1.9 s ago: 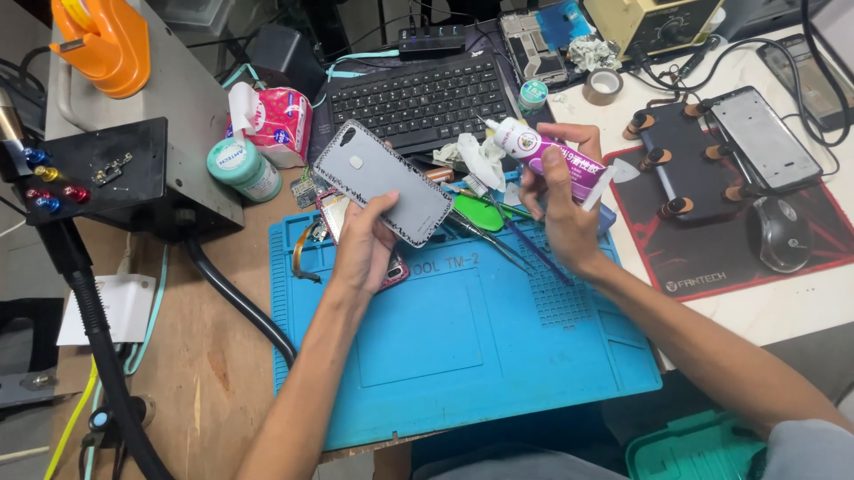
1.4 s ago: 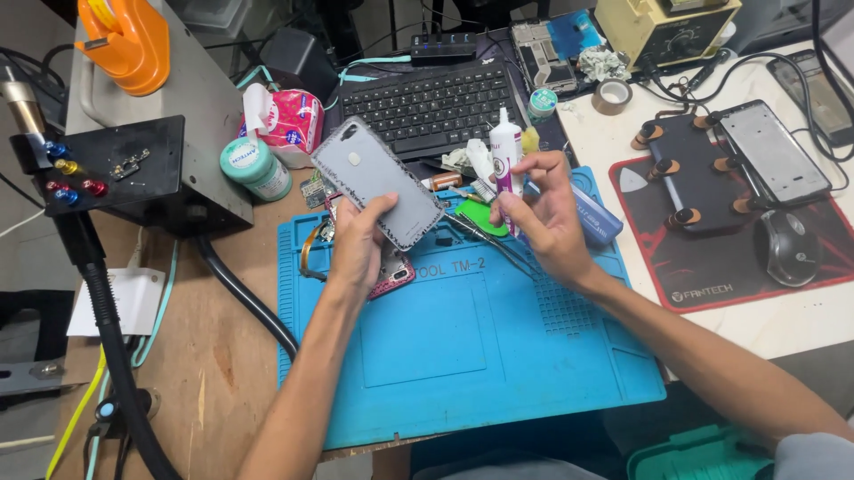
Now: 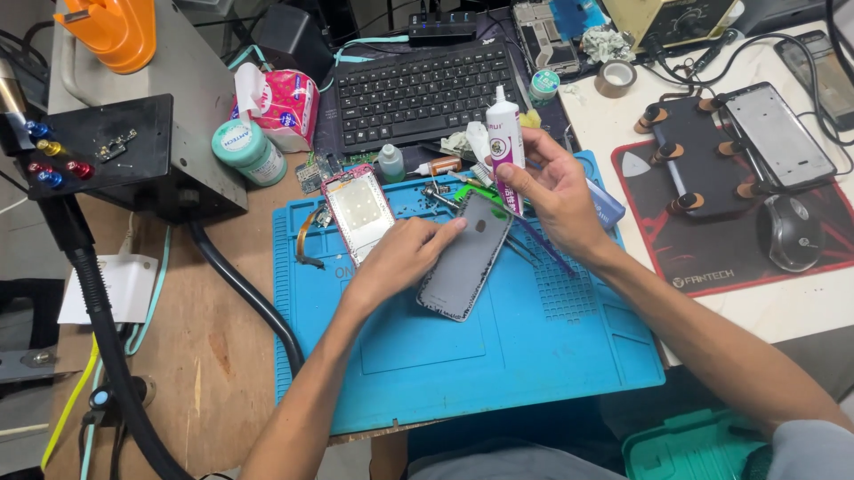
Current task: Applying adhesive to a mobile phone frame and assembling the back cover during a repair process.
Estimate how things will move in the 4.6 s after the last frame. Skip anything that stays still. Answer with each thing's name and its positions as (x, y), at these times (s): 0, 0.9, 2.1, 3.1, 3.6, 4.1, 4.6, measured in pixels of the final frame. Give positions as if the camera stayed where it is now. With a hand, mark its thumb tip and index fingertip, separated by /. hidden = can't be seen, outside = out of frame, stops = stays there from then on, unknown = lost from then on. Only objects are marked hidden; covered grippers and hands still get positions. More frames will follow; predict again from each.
phone back cover, red outside and grey inside: (466, 256) (484, 273) stops
white and purple glue tube: (506, 151) (411, 192) (371, 200) (426, 207) (436, 215) stops
small black glue cap: hidden hidden hidden (489, 155) (491, 164) (488, 169) (485, 173)
left hand: (461, 220)/(436, 266) (411, 173)/(422, 153) (408, 171)/(397, 198) (445, 204)/(439, 202) (456, 215)/(449, 205) stops
right hand: (499, 166)/(499, 128) (409, 235)/(406, 172) (440, 235)/(436, 225) (487, 161)/(486, 143) (493, 164)/(489, 151) (488, 173)/(484, 160) (482, 178)/(479, 163)

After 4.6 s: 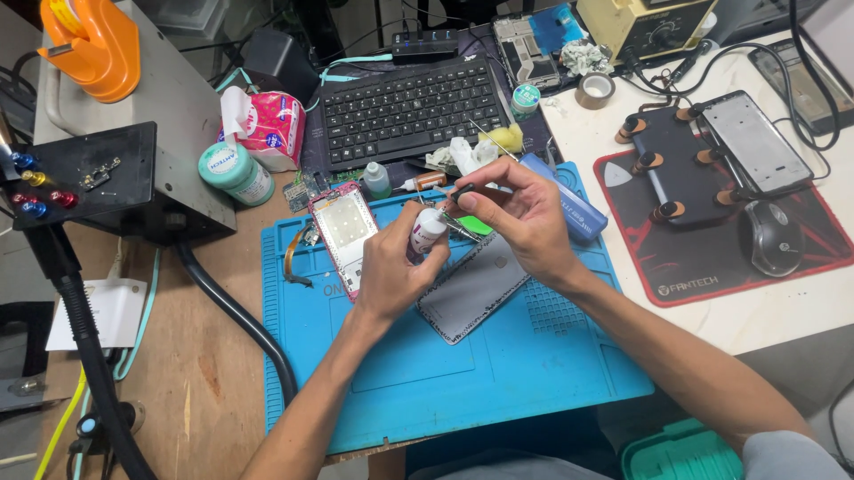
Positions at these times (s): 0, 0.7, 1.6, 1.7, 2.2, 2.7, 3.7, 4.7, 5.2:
white and purple glue tube: (424, 236) (425, 235) (426, 235) (426, 234) (434, 240) (429, 230) (418, 223) (475, 161) (477, 183)
small black glue cap: (463, 191) (461, 193) (461, 193) (459, 193) hidden hidden (438, 211) hidden hidden
left hand: (440, 237)/(434, 227) (440, 239)/(435, 229) (440, 238)/(435, 228) (440, 238)/(436, 227) (445, 252)/(437, 232) (437, 246)/(429, 222) (432, 225)/(419, 208) (443, 218)/(436, 222) (507, 320)/(497, 216)
right hand: (461, 196)/(458, 181) (459, 201)/(456, 185) (460, 200)/(458, 186) (458, 201)/(455, 188) (441, 222)/(466, 223) (446, 218)/(455, 224) (438, 235)/(444, 231) (471, 172)/(472, 142) (472, 177)/(474, 152)

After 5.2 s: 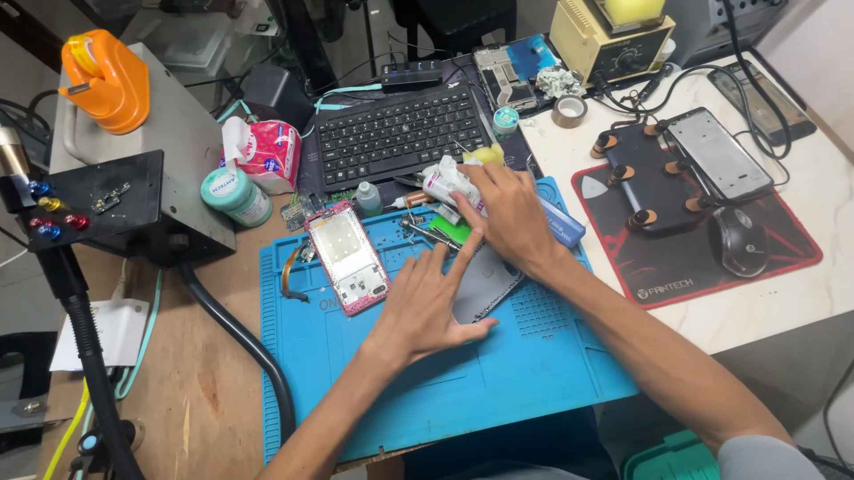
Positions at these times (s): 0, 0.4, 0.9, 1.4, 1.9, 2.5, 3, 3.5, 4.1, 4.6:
phone back cover, red outside and grey inside: (480, 281) (482, 282) (408, 231) (377, 219) (390, 227) (390, 249) (403, 242) (421, 222) (439, 193) (444, 188)
pink-red phone frame: (348, 257) (348, 257) (348, 257) (348, 257) (348, 257) (346, 256) (349, 252) (350, 246) (319, 263) (318, 248)
left hand: (493, 324)/(480, 227) (485, 321)/(489, 232) (431, 249)/(374, 174) (404, 228)/(339, 170) (401, 224)/(360, 169) (349, 260)/(302, 236) (350, 260)/(296, 241) (362, 264)/(322, 231) (305, 265)/(276, 249) (303, 225)/(310, 220)
right hand: (456, 193)/(457, 169) (468, 170)/(471, 153) (462, 177)/(452, 154) (404, 248)/(396, 202) (413, 250)/(405, 198) (410, 272)/(397, 216) (415, 267)/(402, 207) (429, 254)/(416, 192) (452, 230)/(442, 163) (457, 221)/(447, 161)

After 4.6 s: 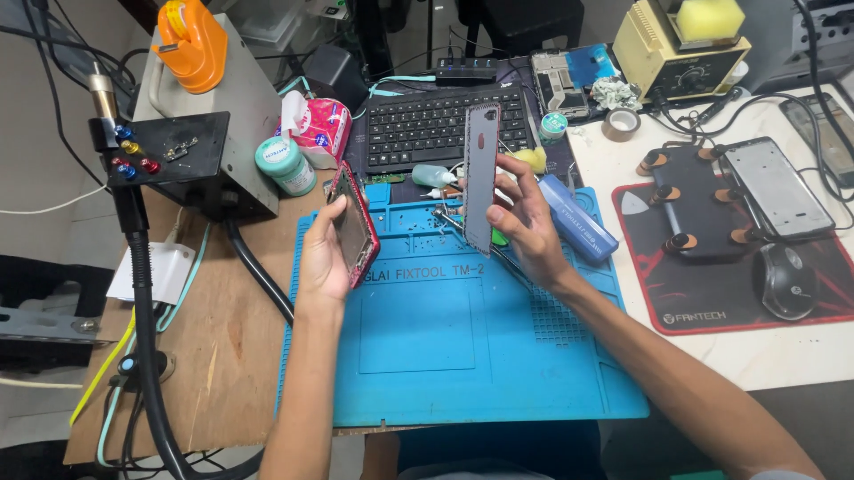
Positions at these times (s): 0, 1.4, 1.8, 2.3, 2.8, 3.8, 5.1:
phone back cover, red outside and grey inside: (480, 177) (442, 195) (441, 195) (433, 203) (436, 202) (434, 205) (439, 210)
pink-red phone frame: (352, 224) (409, 200) (406, 200) (416, 212) (426, 208) (428, 210) (439, 215)
left hand: (342, 199)/(349, 195) (376, 185)/(415, 166) (373, 185)/(411, 162) (395, 195)/(412, 164) (395, 192)/(416, 157) (400, 195)/(421, 164) (435, 214)/(449, 202)
right hand: (488, 215)/(487, 156) (436, 245)/(446, 185) (435, 245)/(444, 185) (430, 251)/(437, 193) (430, 250)/(441, 192) (429, 254)/(437, 197) (466, 220)/(477, 194)

